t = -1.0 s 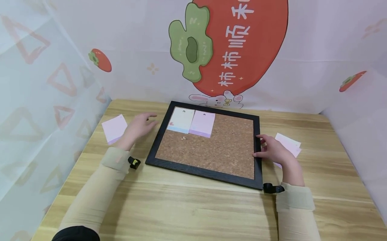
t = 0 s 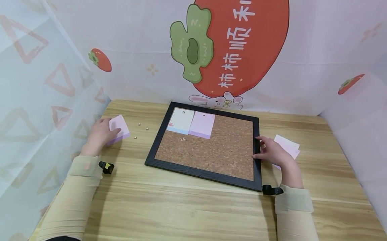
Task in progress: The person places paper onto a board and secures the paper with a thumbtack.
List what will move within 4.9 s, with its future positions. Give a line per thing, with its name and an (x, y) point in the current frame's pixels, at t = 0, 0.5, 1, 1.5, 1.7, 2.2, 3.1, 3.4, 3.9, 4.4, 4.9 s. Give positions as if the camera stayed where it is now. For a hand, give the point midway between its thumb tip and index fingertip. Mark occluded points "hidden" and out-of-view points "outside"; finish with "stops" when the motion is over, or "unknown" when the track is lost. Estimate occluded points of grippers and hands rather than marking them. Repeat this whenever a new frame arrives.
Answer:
pink note paper with purple stripe: (119, 128) (116, 128) (117, 128) (117, 128) (117, 128) (117, 127) (120, 124) (121, 120) (126, 114) (138, 113) (151, 113)
left hand: (110, 124) (104, 130) (107, 131) (108, 131) (108, 130) (106, 126) (104, 116) (105, 110) (111, 104) (124, 105) (137, 106)

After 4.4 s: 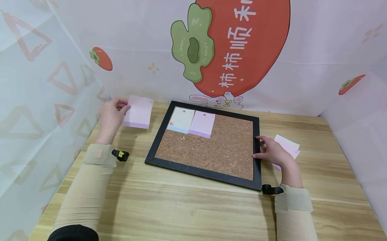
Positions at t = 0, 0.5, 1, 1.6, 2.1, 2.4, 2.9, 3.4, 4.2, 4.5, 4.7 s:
pink note paper with purple stripe: (138, 112) (151, 111) (164, 113) (178, 115) (190, 117) (195, 118) (203, 121) (210, 123) (221, 127) (224, 127) (226, 128)
left hand: (125, 104) (137, 104) (150, 107) (164, 108) (177, 110) (182, 112) (190, 114) (197, 116) (209, 120) (213, 120) (215, 121)

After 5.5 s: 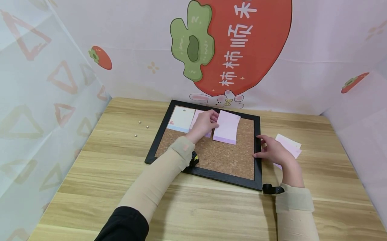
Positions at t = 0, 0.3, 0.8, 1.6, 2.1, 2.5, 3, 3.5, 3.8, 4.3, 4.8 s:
left hand: (216, 121) (216, 121) (215, 121) (214, 121) (214, 121) (214, 121) (214, 122) (214, 122) (214, 123) (196, 119) (165, 118)
right hand: (252, 146) (252, 146) (252, 146) (249, 143) (242, 142) (235, 135) (232, 135) stops

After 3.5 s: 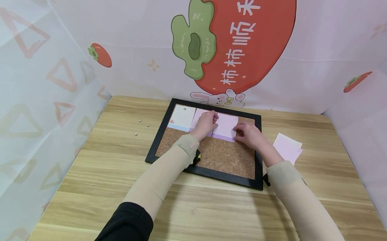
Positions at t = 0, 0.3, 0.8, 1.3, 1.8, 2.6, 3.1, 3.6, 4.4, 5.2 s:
small gold thumbtack: (136, 134) (136, 134) (136, 134) hidden hidden (136, 133) (137, 134) (138, 133) (139, 131) (145, 129)
left hand: (215, 121) (215, 122) (197, 118) (166, 117) (144, 127) (133, 133) (133, 133) (133, 133) (134, 131) (141, 129)

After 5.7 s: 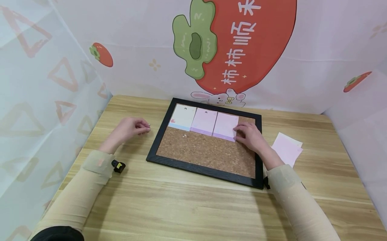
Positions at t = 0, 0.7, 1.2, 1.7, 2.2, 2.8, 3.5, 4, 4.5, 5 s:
small gold thumbtack: (150, 129) (153, 129) (157, 130) (162, 129) (167, 130) (178, 129) (190, 127) (202, 125) (209, 124) (217, 122)
left hand: (146, 130) (149, 130) (151, 132) (156, 130) (163, 131) (173, 130) (186, 128) (198, 126) (206, 125) (215, 123)

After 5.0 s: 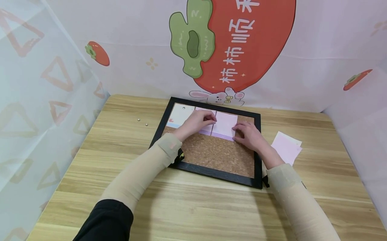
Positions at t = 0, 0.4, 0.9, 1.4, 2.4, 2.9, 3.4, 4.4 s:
small gold thumbtack: (216, 122) (221, 120) (225, 117) (227, 117) hidden hidden hidden hidden
left hand: (213, 122) (218, 121) (222, 118) (224, 116) (225, 114) stops

